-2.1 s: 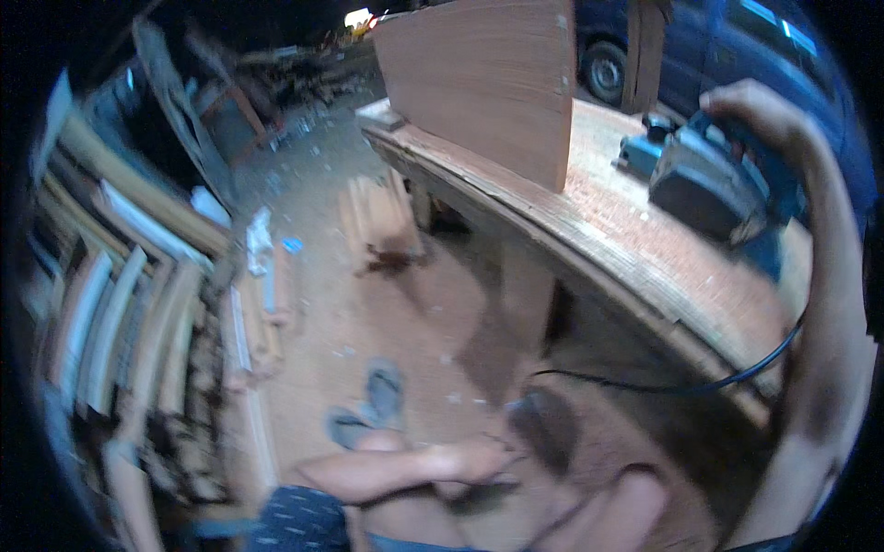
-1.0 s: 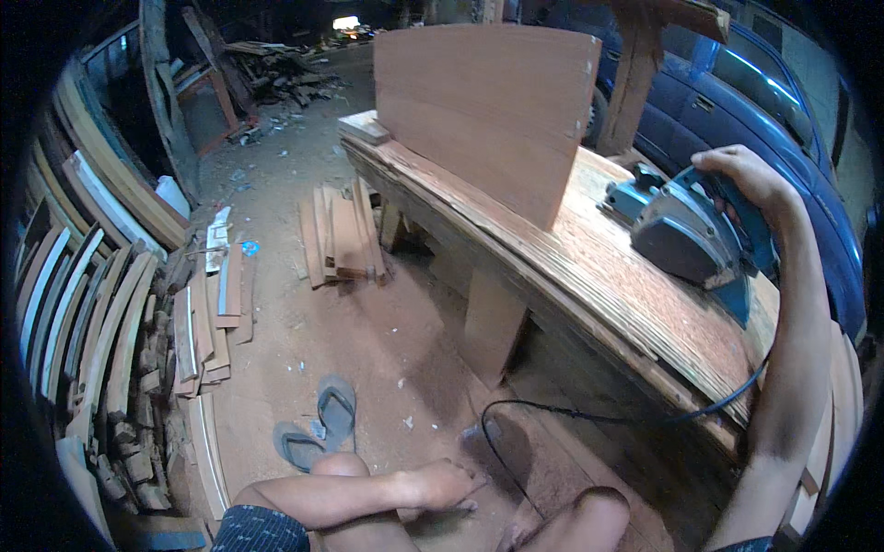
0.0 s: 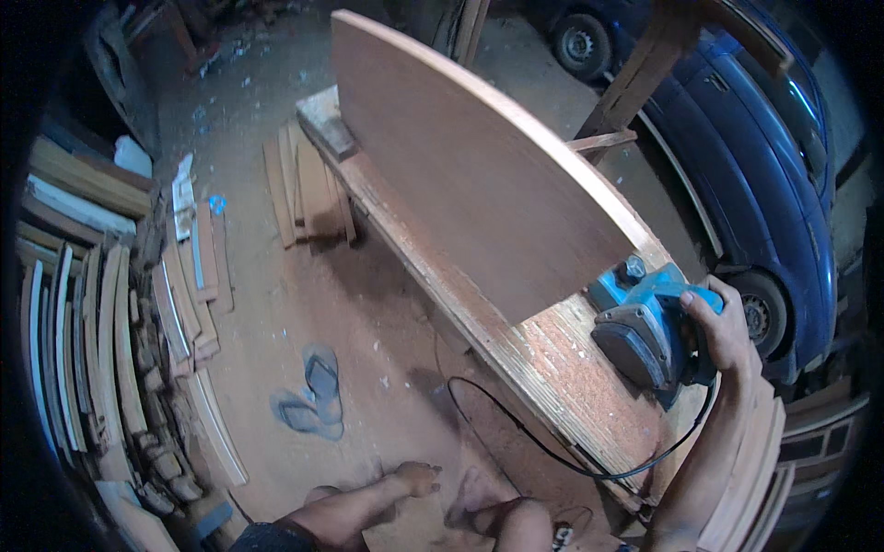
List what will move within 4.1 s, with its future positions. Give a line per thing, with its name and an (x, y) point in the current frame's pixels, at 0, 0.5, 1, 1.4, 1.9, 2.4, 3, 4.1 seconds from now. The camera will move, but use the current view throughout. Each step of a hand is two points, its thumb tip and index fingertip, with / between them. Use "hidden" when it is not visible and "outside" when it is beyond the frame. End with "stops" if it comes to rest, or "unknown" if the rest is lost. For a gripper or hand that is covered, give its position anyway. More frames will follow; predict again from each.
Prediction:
reddish-brown wooden plank: (477, 138) (477, 138) (477, 138) (431, 101) (455, 96) (460, 97) (481, 92) (464, 96)
left hand: (438, 488)/(437, 472) (477, 514)/(468, 501) (427, 481)/(419, 471) (345, 127)/(386, 184) (438, 135)/(392, 167) (425, 145)/(395, 168) (430, 117)/(381, 139) (424, 118)/(390, 147)
right hand: (684, 300)/(692, 310) (711, 282)/(715, 283) (672, 323)/(684, 327) (584, 392)/(604, 286) (541, 360)/(510, 282) (544, 351)/(504, 294) (524, 331)/(504, 270) (529, 360)/(510, 306)

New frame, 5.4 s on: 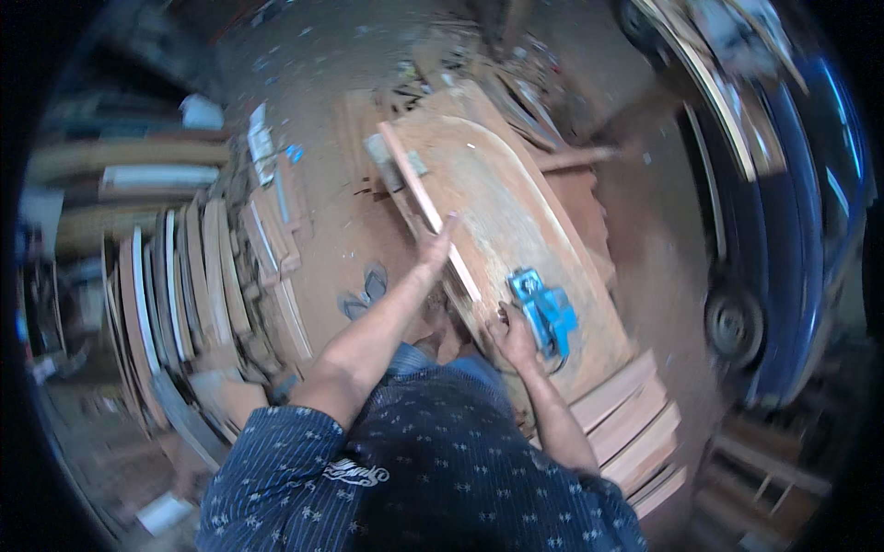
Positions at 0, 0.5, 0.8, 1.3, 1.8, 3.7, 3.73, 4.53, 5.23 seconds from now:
blue electric hand planer: (544, 312) (544, 312) (544, 312) (544, 312) (542, 310) (468, 275) (467, 272) (425, 197) (396, 150)
reddish-brown wooden plank: (425, 210) (424, 217) (425, 216) (426, 215) (388, 233) (326, 298) (325, 299) (316, 291) (310, 279)
left hand: (453, 216)/(419, 215) (429, 200)/(423, 207) (430, 197)/(425, 205) (436, 197)/(428, 204) (387, 235)/(394, 237) (314, 294)/(325, 291) (314, 294)/(326, 291) (305, 288)/(317, 287) (300, 274)/(313, 276)
right hand: (490, 325)/(504, 305) (487, 327)/(501, 318) (496, 322)/(507, 313) (495, 322)/(503, 314) (541, 331)/(558, 316) (468, 291)/(473, 288) (466, 287)/(471, 285) (425, 194)/(435, 205) (393, 139)/(405, 153)

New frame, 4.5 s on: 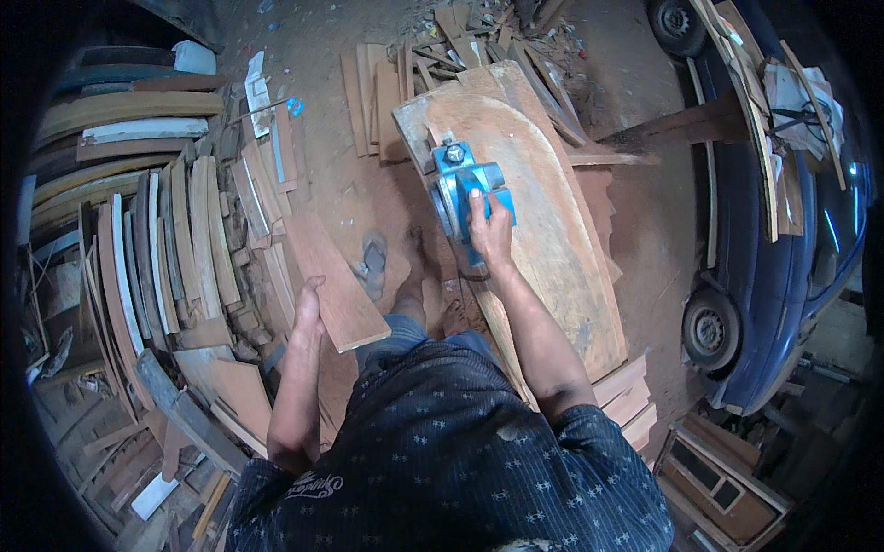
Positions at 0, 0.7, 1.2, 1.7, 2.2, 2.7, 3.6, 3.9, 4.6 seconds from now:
blue electric hand planer: (468, 193) (442, 136) (440, 128) (537, 239) (562, 294) stops
reddish-brown wooden plank: (333, 280) (326, 267) (328, 259) (354, 256) (441, 229) (476, 207) (473, 202) stops
left hand: (321, 278)/(332, 274) (316, 263)/(328, 263) (317, 257)/(330, 256) (349, 260)/(357, 255) (469, 251)/(447, 231) (505, 225)/(468, 207) (498, 214)/(464, 209) (500, 217)/(465, 213) (504, 223)/(467, 215)
right hand: (474, 194)/(476, 202) (443, 125)/(449, 139) (438, 111)/(445, 124) (554, 232)/(547, 239) (528, 315)/(548, 279) (505, 309)/(509, 290) (500, 297)/(506, 284) (501, 298)/(507, 285) (497, 301)/(507, 292)

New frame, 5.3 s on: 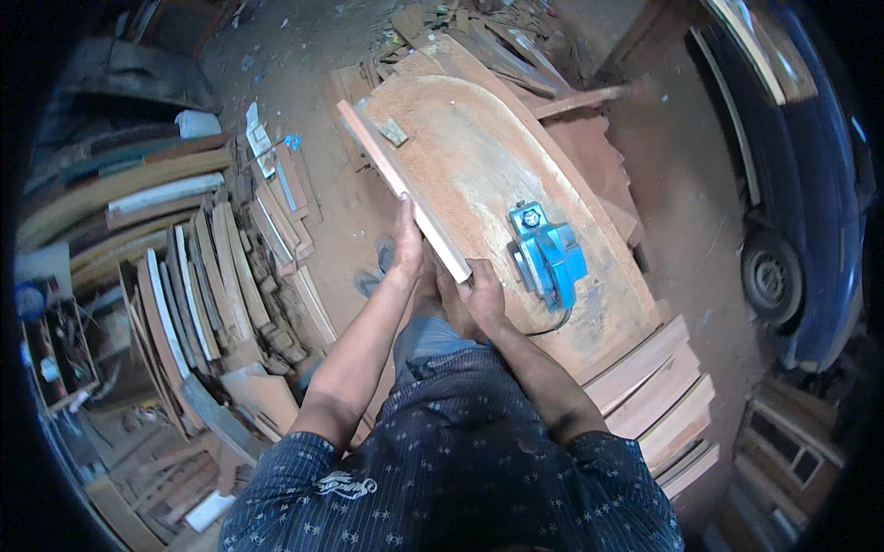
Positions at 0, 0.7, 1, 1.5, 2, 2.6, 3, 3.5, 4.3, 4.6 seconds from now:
reddish-brown wooden plank: (401, 190) (389, 203) (377, 207) (380, 205) (378, 205) (393, 198) (405, 191) (417, 192) (431, 205) (426, 192)
left hand: (403, 196)/(415, 195) (396, 193)/(401, 196) (368, 175)/(376, 183) (381, 175)/(384, 179) (380, 172)/(378, 175) (393, 179)/(402, 182) (416, 248)/(425, 240) (429, 293)/(435, 293) (457, 289)/(457, 272) (454, 295)/(454, 279)
right hand: (458, 280)/(468, 261) (449, 291)/(455, 268) (442, 293)/(451, 268) (450, 292)/(455, 269) (445, 295)/(453, 267) (447, 285)/(456, 263) (462, 276)/(470, 259) (467, 264)/(474, 255) (467, 263)/(483, 248) (471, 250)/(483, 238)

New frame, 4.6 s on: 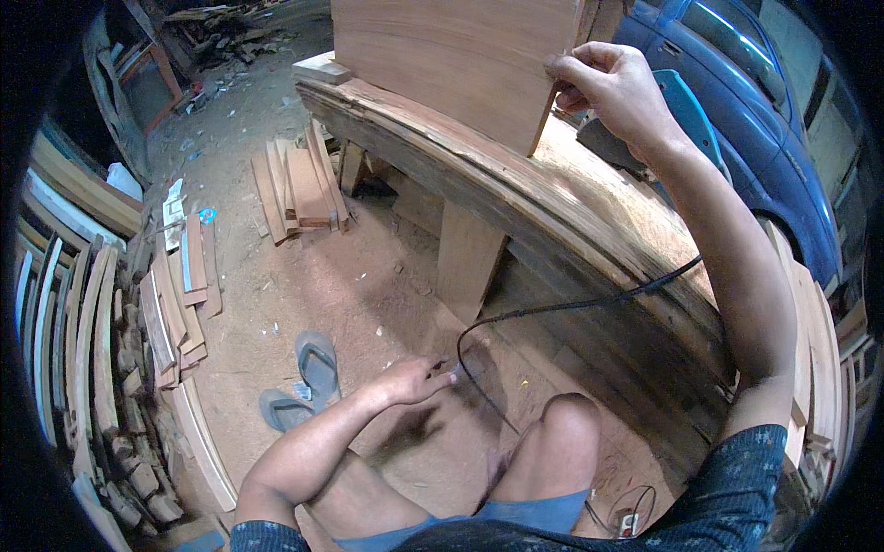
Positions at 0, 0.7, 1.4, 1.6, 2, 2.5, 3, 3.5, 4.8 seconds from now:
reddish-brown wooden plank: (449, 19) (452, 16) (454, 22) (448, 15) (470, 1) stops
left hand: (452, 380)/(442, 361) (448, 380)/(436, 356) (445, 386)/(434, 364) (444, 387)/(434, 364) (442, 390)/(434, 364) (420, 376)/(408, 353) (354, 359)/(338, 345) (308, 360)/(292, 354) (346, 361)/(335, 355)
right hand: (551, 62)/(556, 74) (551, 60)/(556, 74) (547, 81)/(561, 80) (556, 51)/(565, 69) (602, 10)/(591, 40) (626, 74)/(639, 71) (615, 79)/(616, 88) (634, 67)/(629, 92) (639, 57)/(633, 88)

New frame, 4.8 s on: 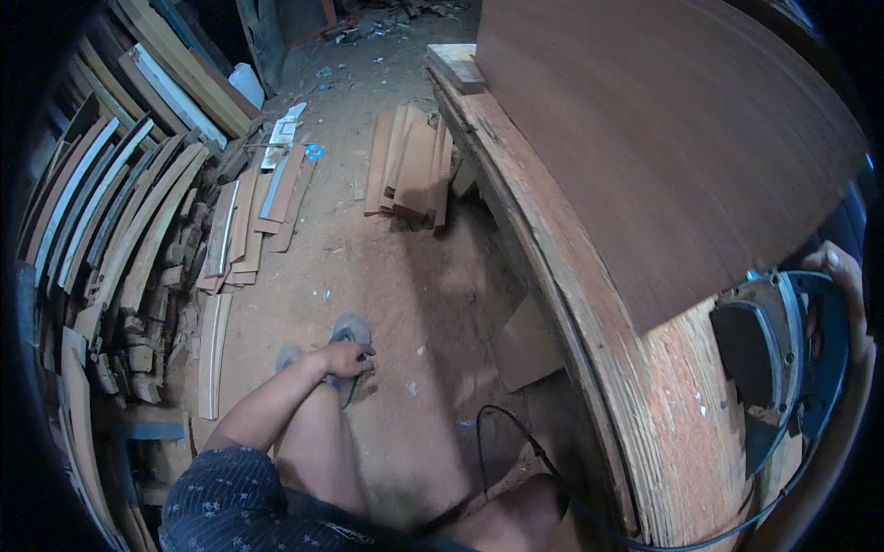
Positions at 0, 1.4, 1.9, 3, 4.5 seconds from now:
blue electric hand planer: (776, 359) (776, 359) (782, 358) (769, 477) (787, 416)
reddish-brown wooden plank: (691, 76) (691, 76) (691, 76) (526, 23) (510, 9)
left hand: (375, 366)/(370, 352) (354, 378)/(353, 364) (342, 377)/(340, 361) (536, 45)/(491, 56) (526, 32)/(482, 41)

